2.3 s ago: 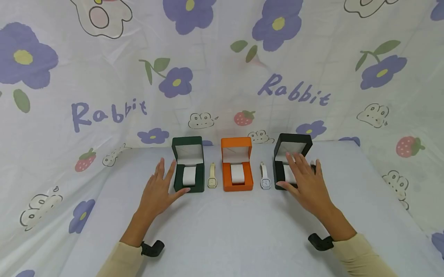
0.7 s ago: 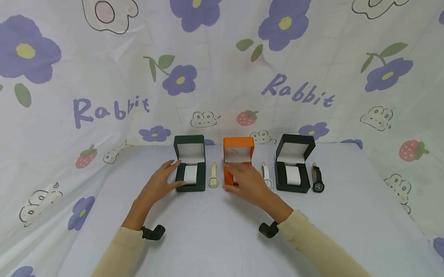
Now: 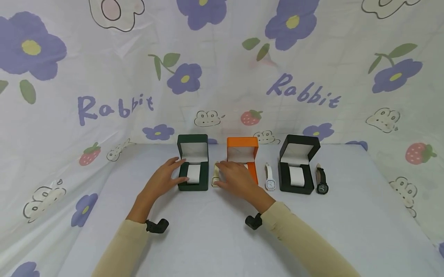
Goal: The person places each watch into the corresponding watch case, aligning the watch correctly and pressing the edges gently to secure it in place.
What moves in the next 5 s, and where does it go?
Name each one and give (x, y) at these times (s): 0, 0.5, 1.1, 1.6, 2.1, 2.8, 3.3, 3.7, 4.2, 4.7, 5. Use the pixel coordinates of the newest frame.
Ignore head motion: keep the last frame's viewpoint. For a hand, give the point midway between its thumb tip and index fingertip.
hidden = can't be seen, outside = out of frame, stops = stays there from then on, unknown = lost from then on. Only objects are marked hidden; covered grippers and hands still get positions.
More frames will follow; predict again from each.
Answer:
cream and gold watch: (216, 182) (216, 182) (215, 176) (215, 173) (215, 172) (214, 175) (213, 175) (215, 174) (223, 171) (235, 168) (241, 166)
white watch cushion: (194, 174) (194, 174) (194, 174) (194, 174) (194, 174) (194, 174) (193, 172) (192, 170) (196, 170) (206, 173) (214, 173)
left hand: (193, 167) (194, 166) (196, 169) (197, 171) (199, 172) (200, 172) (199, 171) (198, 169) (202, 168) (212, 170) (219, 169)
right hand: (219, 171) (217, 173) (217, 174) (217, 175) (216, 174) (216, 174) (215, 171) (217, 170) (224, 166) (233, 163) (239, 161)

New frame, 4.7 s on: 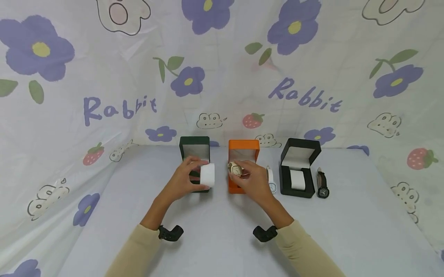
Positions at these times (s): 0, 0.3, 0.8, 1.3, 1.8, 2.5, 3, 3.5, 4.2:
cream and gold watch: (236, 170) (242, 168) (247, 168) (245, 167) (243, 170) (240, 170) (241, 166) stops
white watch cushion: (207, 175) (215, 175) (227, 177) (232, 177) (233, 176) (232, 174) (232, 171) stops
left hand: (214, 172) (221, 171) (231, 172) (236, 173) (238, 171) (236, 169) (237, 167) stops
right hand: (234, 165) (240, 163) (245, 163) (244, 162) (241, 164) (244, 163) (246, 168) stops

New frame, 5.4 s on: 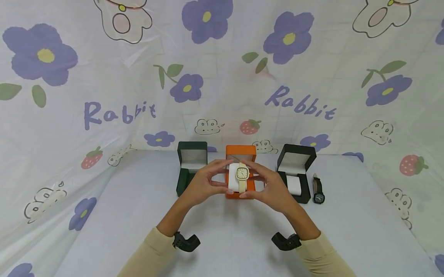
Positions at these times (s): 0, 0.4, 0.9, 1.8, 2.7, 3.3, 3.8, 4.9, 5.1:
cream and gold watch: (242, 175) (241, 175) (243, 176) (241, 178) (241, 178) (236, 177) (229, 178) (212, 175) (208, 174)
white watch cushion: (237, 178) (237, 178) (238, 179) (238, 180) (238, 180) (234, 180) (228, 181) (210, 178) (207, 177)
left hand: (236, 172) (236, 172) (237, 173) (237, 173) (237, 173) (233, 174) (228, 175) (211, 173) (208, 172)
right hand: (243, 175) (242, 175) (243, 172) (240, 174) (240, 173) (238, 175) (232, 177) (220, 174) (216, 174)

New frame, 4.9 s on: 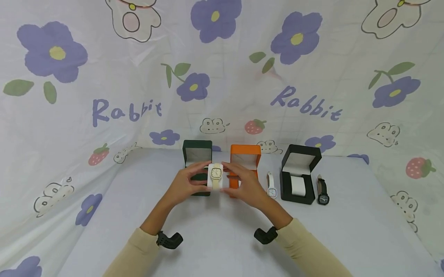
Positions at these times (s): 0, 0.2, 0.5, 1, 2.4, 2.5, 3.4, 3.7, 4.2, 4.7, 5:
cream and gold watch: (216, 174) (213, 173) (208, 172) (202, 171) (197, 172) stops
white watch cushion: (215, 177) (211, 176) (207, 175) (202, 175) (196, 176) stops
left hand: (216, 172) (213, 171) (208, 171) (203, 169) (199, 171) stops
right hand: (224, 173) (221, 173) (216, 171) (211, 170) (207, 171) stops

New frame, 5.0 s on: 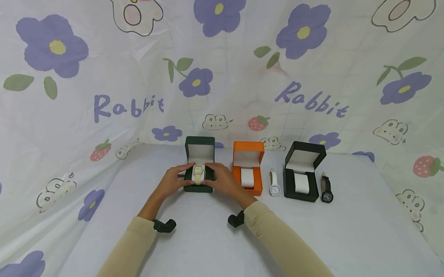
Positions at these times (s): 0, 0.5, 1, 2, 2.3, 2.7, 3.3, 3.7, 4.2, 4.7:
dark green watch box: (200, 163) (200, 163) (200, 164) (199, 165) (199, 167) (199, 170) (198, 171) stops
right hand: (209, 170) (220, 148) (215, 142) (214, 143) (213, 148) (213, 154) (211, 156) (210, 160) (211, 164) (210, 171)

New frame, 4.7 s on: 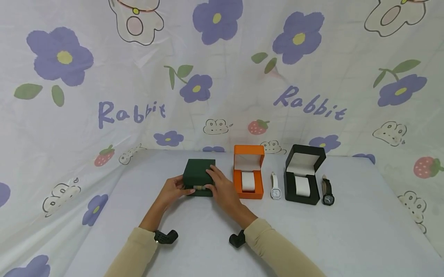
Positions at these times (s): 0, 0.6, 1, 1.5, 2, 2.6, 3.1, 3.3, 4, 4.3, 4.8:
left hand: (198, 178) (198, 178) (198, 178) (198, 180) (195, 172) (209, 167) (224, 168) (230, 170) (239, 172) (241, 173) (246, 172)
right hand: (211, 174) (211, 178) (211, 177) (211, 178) (216, 179) (233, 178) (249, 177) (254, 176) (275, 173) (279, 174) (275, 176)

